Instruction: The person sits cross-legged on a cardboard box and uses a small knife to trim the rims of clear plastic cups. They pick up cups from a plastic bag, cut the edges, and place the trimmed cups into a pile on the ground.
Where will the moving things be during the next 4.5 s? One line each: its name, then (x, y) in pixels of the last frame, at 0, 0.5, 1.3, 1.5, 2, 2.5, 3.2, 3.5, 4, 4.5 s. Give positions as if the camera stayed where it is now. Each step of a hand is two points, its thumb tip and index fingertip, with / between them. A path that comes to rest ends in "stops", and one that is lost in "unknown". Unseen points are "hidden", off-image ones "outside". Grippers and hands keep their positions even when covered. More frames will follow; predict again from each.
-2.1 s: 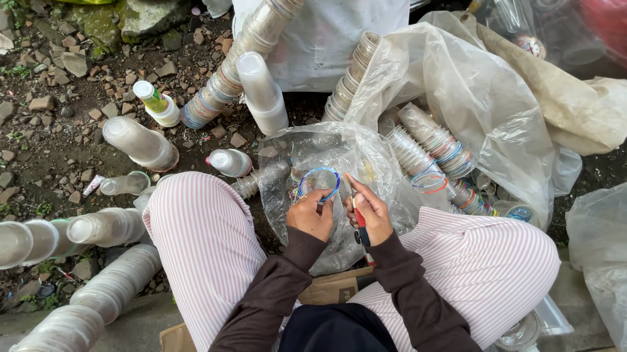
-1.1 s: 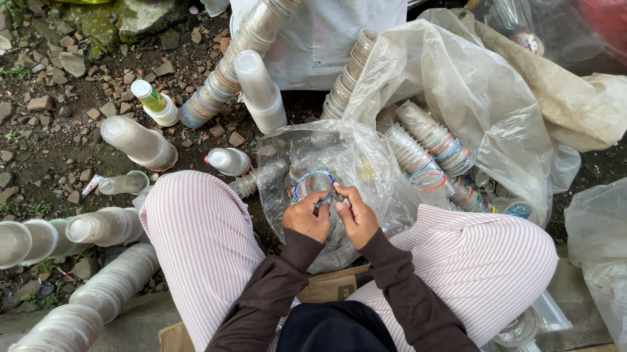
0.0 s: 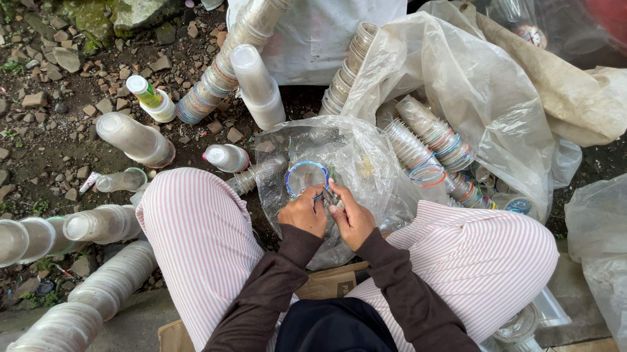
clear plastic cup with blue rim: (307, 180) (308, 179) (310, 185) stops
left hand: (317, 198)/(321, 196) (316, 201)/(321, 194) (321, 200)/(316, 183) (321, 197)/(324, 189) stops
right hand: (332, 208)/(330, 184) (334, 206)/(330, 185) (331, 207)/(327, 182) (329, 207)/(328, 176) (332, 203)/(327, 176) (338, 202)/(331, 178) (342, 197)/(333, 175) (333, 206)/(328, 179) stops

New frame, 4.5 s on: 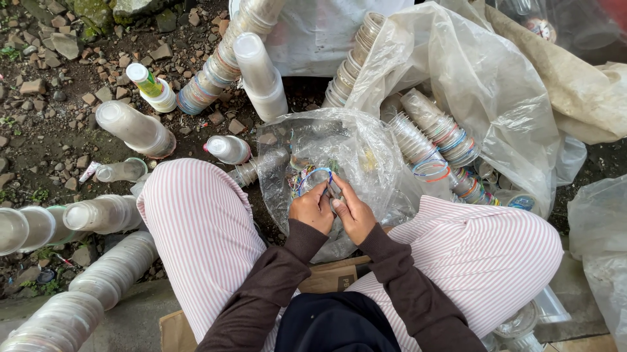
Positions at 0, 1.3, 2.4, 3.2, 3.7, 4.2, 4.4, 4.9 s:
small knife with red and black handle: (336, 195) (354, 208) (336, 194) (338, 194) (348, 209) (336, 195) stops
right hand: (336, 201)/(333, 174) (352, 182)/(343, 178) (335, 200)/(329, 182) (337, 199)/(332, 183) (347, 187)/(337, 177) (336, 203)/(331, 175) stops

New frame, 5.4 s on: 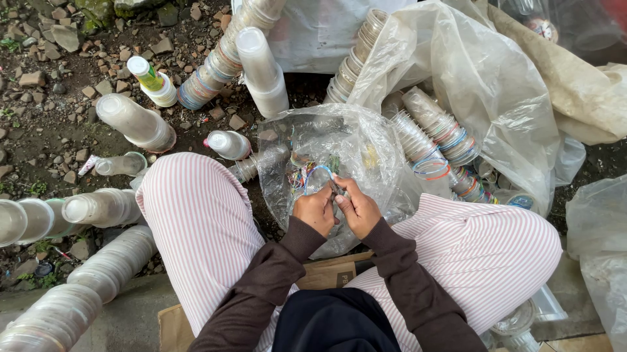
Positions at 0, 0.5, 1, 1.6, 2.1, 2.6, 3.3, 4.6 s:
small knife with red and black handle: (339, 193) (340, 191) (352, 206) (338, 190) (344, 192) (342, 192) (362, 186) (374, 200)
left hand: (327, 197)/(338, 198) (328, 202)/(332, 193) (331, 205)/(338, 186) (324, 191)/(328, 176) (329, 195)/(336, 182) (322, 191)/(328, 182) (324, 196)/(333, 190) (323, 186)/(334, 185)
right hand: (338, 197)/(332, 179) (338, 195)/(333, 177) (350, 179)/(339, 175) (336, 196)/(331, 169) (343, 183)/(335, 174) (341, 196)/(339, 169) (342, 183)/(347, 177) (366, 172)/(368, 178)

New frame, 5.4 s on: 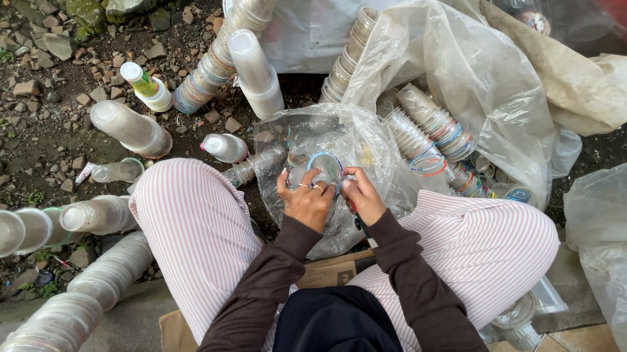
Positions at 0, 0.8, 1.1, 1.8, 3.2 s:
clear plastic cup with blue rim: (323, 172) (313, 175) (304, 170) stops
small knife with red and black handle: (354, 209) (345, 211) (330, 196) (333, 192) (333, 189)
left hand: (327, 186)/(334, 185) (325, 183)/(324, 188) (314, 178)/(306, 177) (318, 181)/(316, 189) (321, 186)/(320, 195)
right hand: (347, 181)/(343, 174) (339, 184)/(334, 176) (327, 202)/(330, 171) (327, 197)/(328, 170) (328, 195)/(328, 170)

